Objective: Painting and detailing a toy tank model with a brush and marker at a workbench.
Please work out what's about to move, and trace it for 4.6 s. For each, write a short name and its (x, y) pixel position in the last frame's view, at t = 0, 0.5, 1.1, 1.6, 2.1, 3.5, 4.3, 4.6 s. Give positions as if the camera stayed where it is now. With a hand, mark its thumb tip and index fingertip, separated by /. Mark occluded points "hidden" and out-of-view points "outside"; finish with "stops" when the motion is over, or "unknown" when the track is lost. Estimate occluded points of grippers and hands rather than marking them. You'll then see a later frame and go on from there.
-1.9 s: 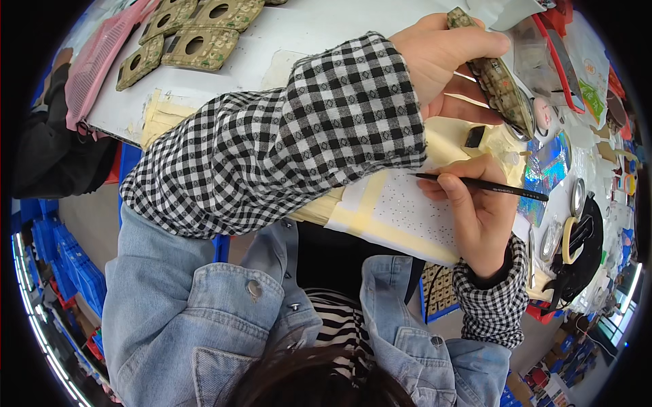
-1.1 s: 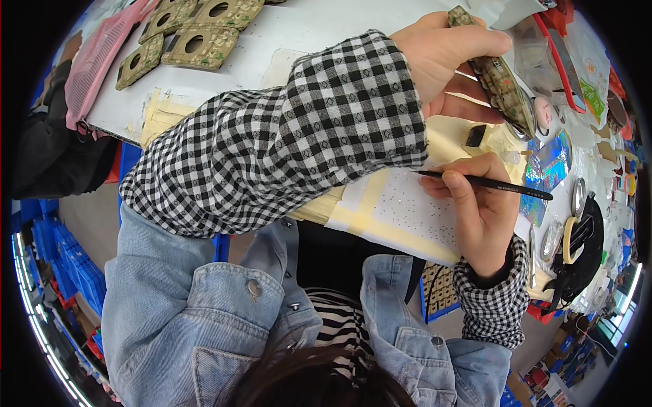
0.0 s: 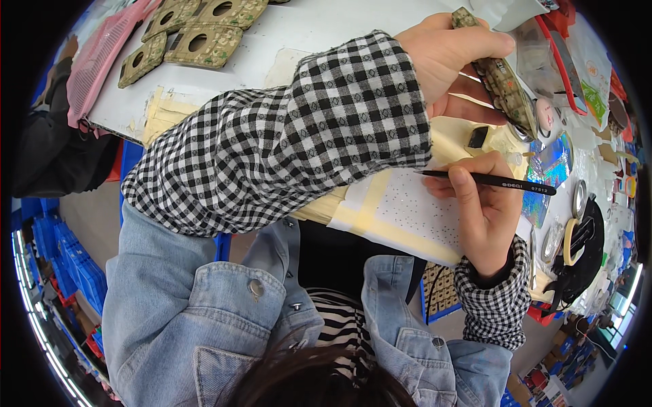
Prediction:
camouflage toy tank hull: (497, 74) (497, 74) (498, 74) (498, 74) (498, 74) (497, 109) stops
black tweezers: (487, 180) (487, 180) (486, 180) (489, 180) (488, 177) (595, 214) (578, 203) (578, 203)
left hand: (510, 48)/(488, 44) (511, 49)/(488, 45) (511, 50)/(487, 46) (511, 49)/(488, 44) (512, 51)/(488, 42) (496, 65)/(501, 66) unknown

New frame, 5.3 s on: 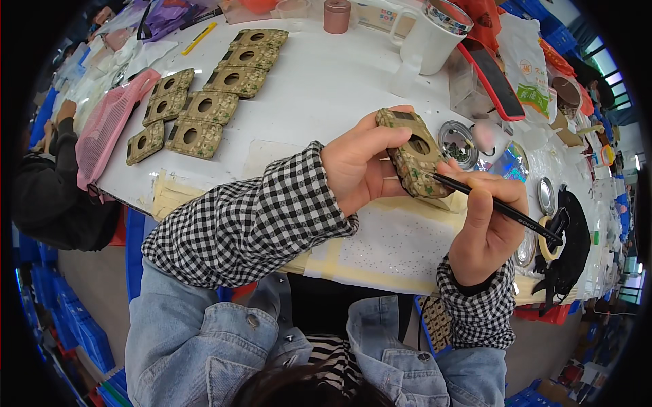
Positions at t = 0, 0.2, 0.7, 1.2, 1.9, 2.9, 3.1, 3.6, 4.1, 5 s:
left hand: (401, 123)/(414, 115) (406, 130)/(400, 106) (410, 161)/(399, 112) (408, 164)/(398, 111) (408, 167)/(396, 113) (405, 160)/(400, 113) (405, 161)/(399, 113) (406, 163)/(399, 115) (409, 165)/(398, 116) (413, 168)/(399, 116)
right hand: (473, 191)/(476, 183) (479, 192)/(478, 183) (463, 197)/(466, 187) (457, 195)/(461, 185) (452, 198)/(455, 185) (458, 196)/(459, 184) (458, 196)/(459, 185) (462, 196)/(460, 185) (459, 196)/(459, 185) (469, 194)/(467, 185)

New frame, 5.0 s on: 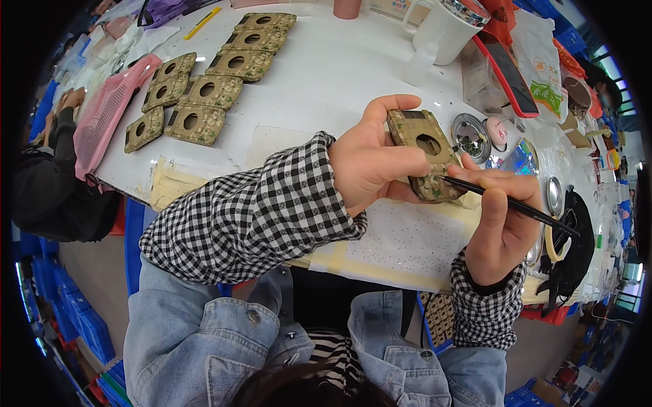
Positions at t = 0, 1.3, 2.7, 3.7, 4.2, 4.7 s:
camouflage toy tank hull: (427, 156) (429, 133) (438, 163) (436, 154) (430, 133) (430, 132)
black tweezers: (509, 202) (547, 224) (517, 198) (546, 219) (514, 224) (484, 247)
small wooden-handled brush: hidden hidden (473, 166) (521, 184) (471, 179) (471, 179)
left hand: (430, 160)/(414, 106) (423, 98)/(407, 88) (432, 114)/(433, 119) (432, 111)/(426, 110) (418, 94)/(422, 96) (418, 99)/(421, 99)
right hand: (488, 191)/(486, 181) (536, 193)/(533, 184) (494, 165)/(489, 158) (531, 184)/(529, 179) (506, 198)/(515, 172) (457, 251)/(457, 240)

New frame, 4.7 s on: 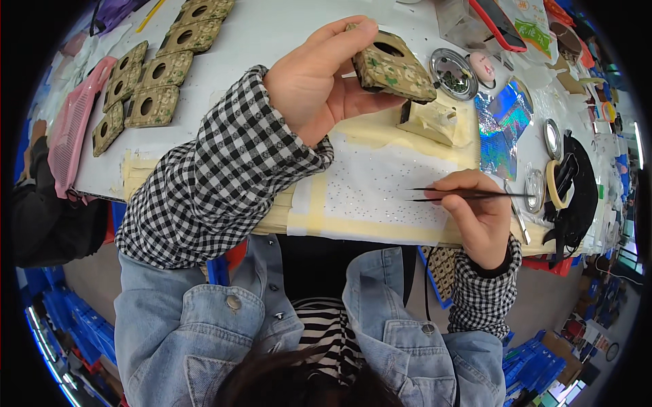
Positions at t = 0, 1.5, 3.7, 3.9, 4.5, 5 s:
camouflage toy tank hull: (391, 65) hidden hidden (394, 90) stops
black tweezers: (474, 194) (458, 184) (515, 93) stops
right hand: (443, 200)/(441, 187) (427, 185)/(431, 185) (479, 73)/(475, 75) stops

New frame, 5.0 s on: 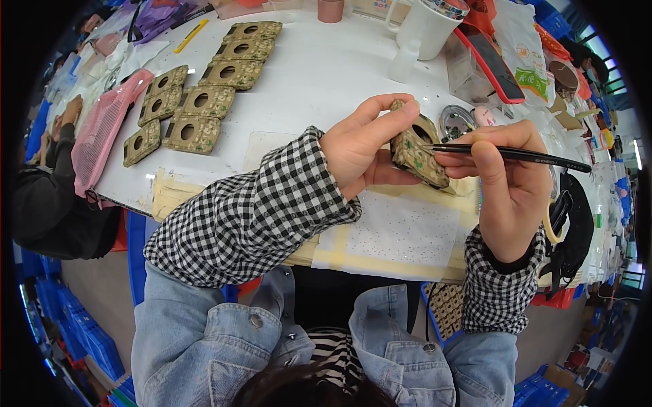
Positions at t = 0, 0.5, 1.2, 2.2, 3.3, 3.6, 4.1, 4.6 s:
black tweezers: (506, 154) (506, 153) hidden (540, 197) (512, 171) (508, 172) (513, 171) (497, 186)
small wooden-handled brush: hidden hidden hidden (504, 175) (466, 150) (461, 151) (466, 151) (464, 173)

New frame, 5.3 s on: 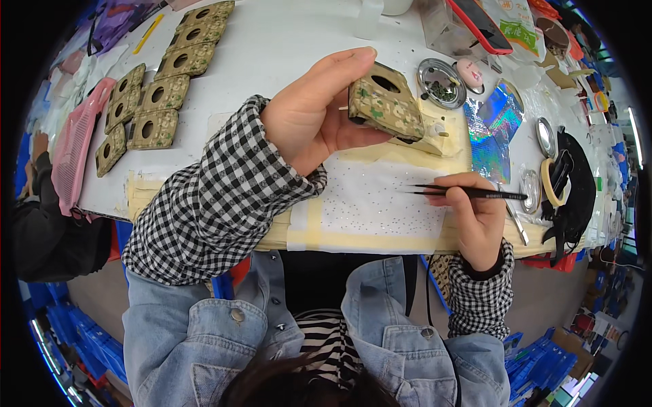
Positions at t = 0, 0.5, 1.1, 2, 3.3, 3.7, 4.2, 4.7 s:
right hand: (447, 193)/(440, 183) (442, 181)/(437, 179) (443, 179)/(437, 177) (447, 178)/(440, 176) stops

